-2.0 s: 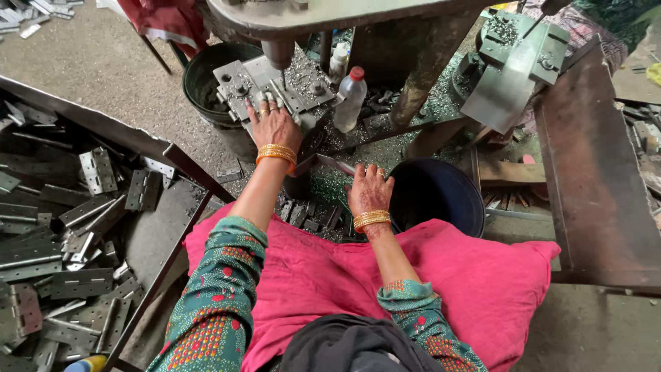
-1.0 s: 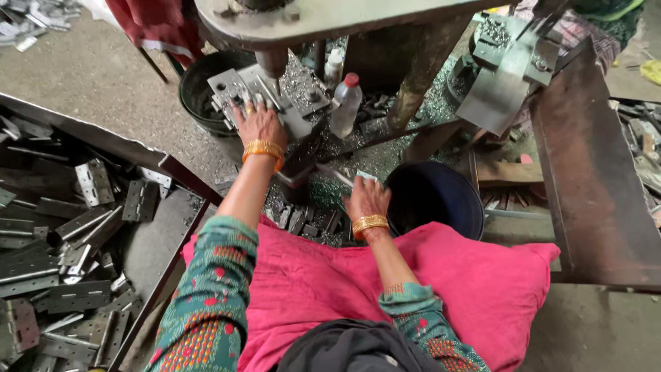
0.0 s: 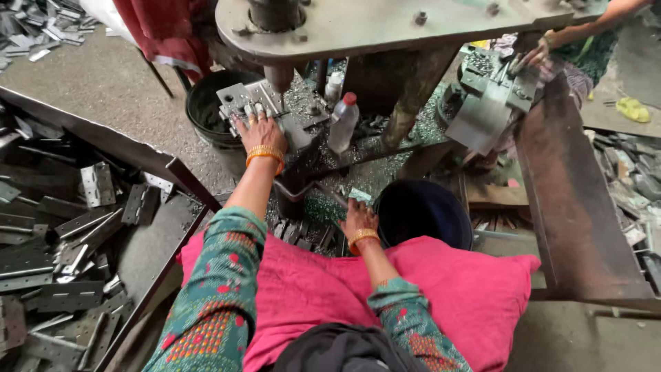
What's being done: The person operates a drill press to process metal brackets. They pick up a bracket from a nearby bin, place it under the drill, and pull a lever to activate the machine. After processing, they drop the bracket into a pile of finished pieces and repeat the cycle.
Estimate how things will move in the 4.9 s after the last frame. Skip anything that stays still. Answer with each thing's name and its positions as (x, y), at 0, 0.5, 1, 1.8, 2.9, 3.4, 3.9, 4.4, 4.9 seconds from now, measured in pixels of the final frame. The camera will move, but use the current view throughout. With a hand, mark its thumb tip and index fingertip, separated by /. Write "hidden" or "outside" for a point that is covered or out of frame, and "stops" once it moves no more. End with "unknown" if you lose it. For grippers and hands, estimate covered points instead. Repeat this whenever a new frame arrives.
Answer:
steel hinge bracket: hidden hidden hidden hidden (183, 209) (286, 130) (284, 131) (279, 123) (275, 112)
steel hinge bracket: hidden hidden hidden (167, 227) hidden (185, 218) stops
left hand: (270, 129)/(270, 124) (270, 131)/(265, 113) (137, 264)/(131, 256) (163, 240)/(157, 236) (179, 218)/(175, 209) (277, 139)/(268, 124) (291, 146)/(288, 144) (292, 136)/(281, 128) (287, 126)/(280, 119)
right hand: (341, 224)/(353, 201) (344, 214)/(351, 198) (341, 210)/(348, 192) (343, 213)/(349, 190) (339, 208)/(349, 187) (338, 208)/(351, 185) (341, 205)/(351, 185) (346, 217)/(352, 195) (340, 218)/(352, 195)

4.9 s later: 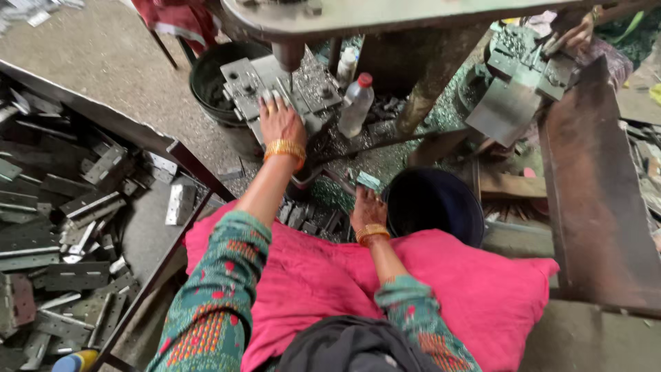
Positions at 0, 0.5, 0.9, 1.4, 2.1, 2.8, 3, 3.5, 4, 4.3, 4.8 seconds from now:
steel hinge bracket: (282, 95) (277, 90) (276, 85) (283, 110) (301, 120) (287, 108) (287, 111) (284, 102) (285, 101) (282, 105) (279, 94)
left hand: (294, 112)/(287, 103) (286, 112)/(281, 100) (284, 109)/(280, 99) (305, 147)/(289, 117) (303, 142)/(293, 139) (298, 124)/(286, 115) (297, 130)/(287, 118) (293, 119)/(286, 110) (292, 121)/(288, 116) (288, 130)/(287, 126) (287, 122)/(285, 113)
right hand: (346, 210)/(360, 187) (343, 214)/(359, 188) (347, 204)/(363, 182) (356, 188)/(359, 177) (350, 192)/(363, 176) (353, 203)/(363, 184) (350, 216)/(362, 195) (347, 206)/(361, 185) stops

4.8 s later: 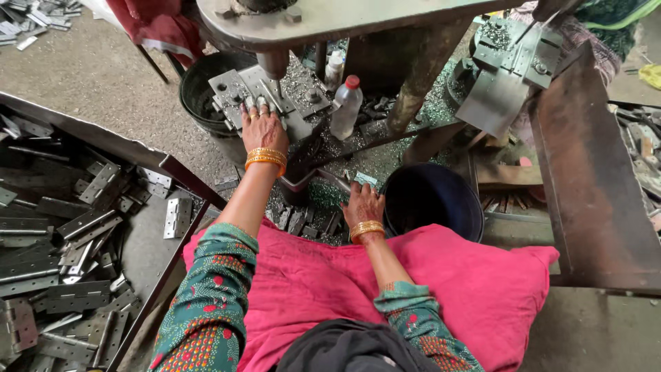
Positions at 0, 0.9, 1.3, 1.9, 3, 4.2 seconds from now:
steel hinge bracket: (265, 97) (265, 98) (264, 98) (253, 87) (261, 85) (261, 85)
steel hinge bracket: (178, 218) (178, 218) (178, 218) (178, 218) (178, 218) (161, 181)
left hand: (275, 124)/(273, 115) (274, 121)/(271, 112) (273, 117)/(268, 105) (264, 116)/(263, 108) (183, 217)/(154, 204) (172, 187)/(162, 186)

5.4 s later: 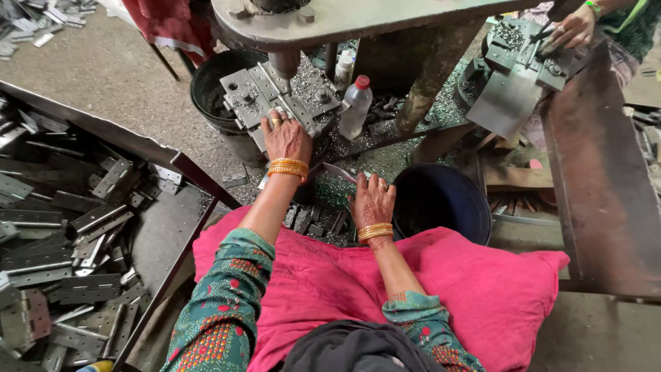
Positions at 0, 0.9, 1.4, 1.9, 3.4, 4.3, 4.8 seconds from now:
steel hinge bracket: (271, 81) (267, 76) (260, 73) (262, 69) (258, 64) hidden hidden
steel hinge bracket: (290, 112) (285, 109) (279, 103) (280, 100) (277, 94) (274, 93) (268, 93)
left hand: (297, 129)/(292, 126) (294, 132)/(287, 123) (288, 120)/(283, 112) (289, 125)/(284, 117) (285, 123)/(282, 118) (280, 117)/(277, 107) (278, 117)/(273, 113)

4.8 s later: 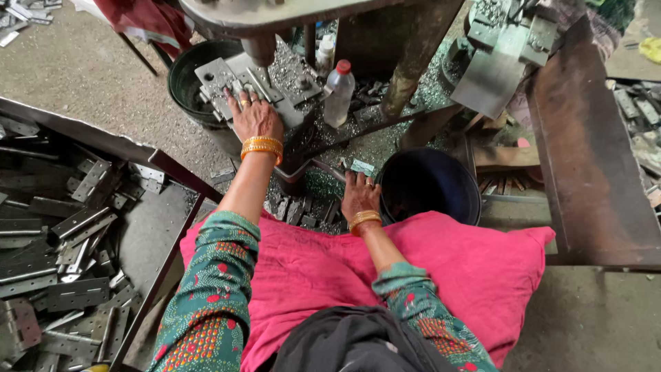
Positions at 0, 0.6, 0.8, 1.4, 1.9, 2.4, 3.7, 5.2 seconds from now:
steel hinge bracket: (254, 86) (254, 84) (256, 86) (252, 74) (252, 76) (251, 79) (252, 75) (268, 98)
left hand: (266, 110)/(260, 106) (265, 107)/(261, 103) (267, 109)/(264, 103) (263, 97)/(261, 94) (262, 103)/(261, 98) (262, 107)/(259, 95) (261, 97)/(259, 93) (280, 107)/(278, 104)
right hand: (347, 190)/(349, 170) (339, 199)/(352, 175) (338, 196)/(352, 167) (339, 193)/(350, 167) (340, 194)/(351, 171) (337, 196)/(350, 172) (341, 199)/(352, 173) (333, 189)/(346, 163)

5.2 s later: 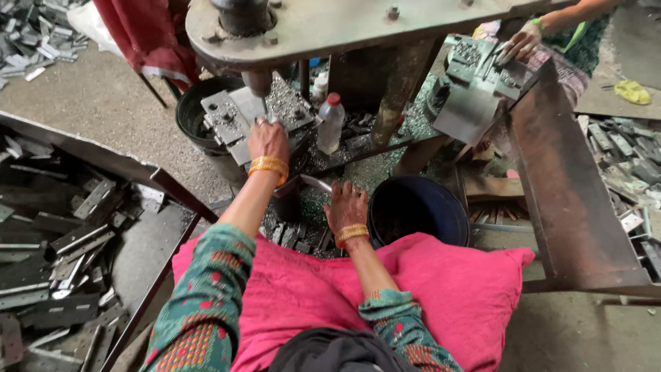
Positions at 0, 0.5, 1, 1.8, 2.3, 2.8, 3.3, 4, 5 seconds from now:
steel hinge bracket: (264, 120) (269, 127) (255, 118) (266, 124) (260, 122) (253, 113) (254, 111) (245, 108) hidden
left hand: (276, 129)/(274, 126) (278, 139)/(276, 132) (265, 124)/(257, 113) (278, 141)/(270, 138) (271, 137)/(262, 131) (264, 130)/(256, 121) (263, 131)/(254, 120) (260, 138)/(256, 125) (215, 198)/(213, 194)
right hand: (324, 206)/(336, 182) (327, 205)/(337, 182) (328, 207)/(338, 184) (330, 210)/(340, 188) (328, 213)/(341, 194) (325, 210)/(338, 188) (323, 214)/(337, 191) (321, 221)/(335, 199) (338, 208)/(343, 186)

